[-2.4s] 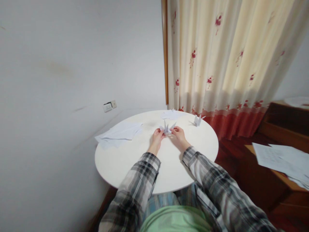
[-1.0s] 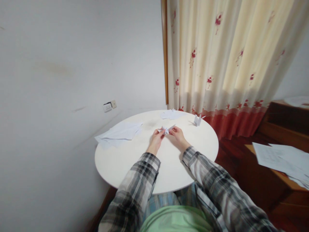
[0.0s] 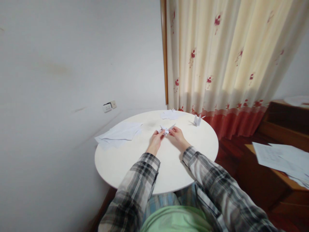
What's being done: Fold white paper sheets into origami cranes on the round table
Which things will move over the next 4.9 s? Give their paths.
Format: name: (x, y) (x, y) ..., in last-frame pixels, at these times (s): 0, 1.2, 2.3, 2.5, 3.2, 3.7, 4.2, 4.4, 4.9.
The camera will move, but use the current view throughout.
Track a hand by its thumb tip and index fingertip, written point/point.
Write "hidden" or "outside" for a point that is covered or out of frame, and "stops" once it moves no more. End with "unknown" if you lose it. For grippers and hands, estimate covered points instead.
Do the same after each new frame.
left hand: (166, 131)/(163, 130) (167, 131)/(165, 131) (163, 131)/(162, 133) (163, 132)/(161, 133) (167, 134)/(167, 134) (165, 133)/(167, 128) (165, 134)/(171, 131) (166, 133)/(170, 131) (165, 133)/(167, 133)

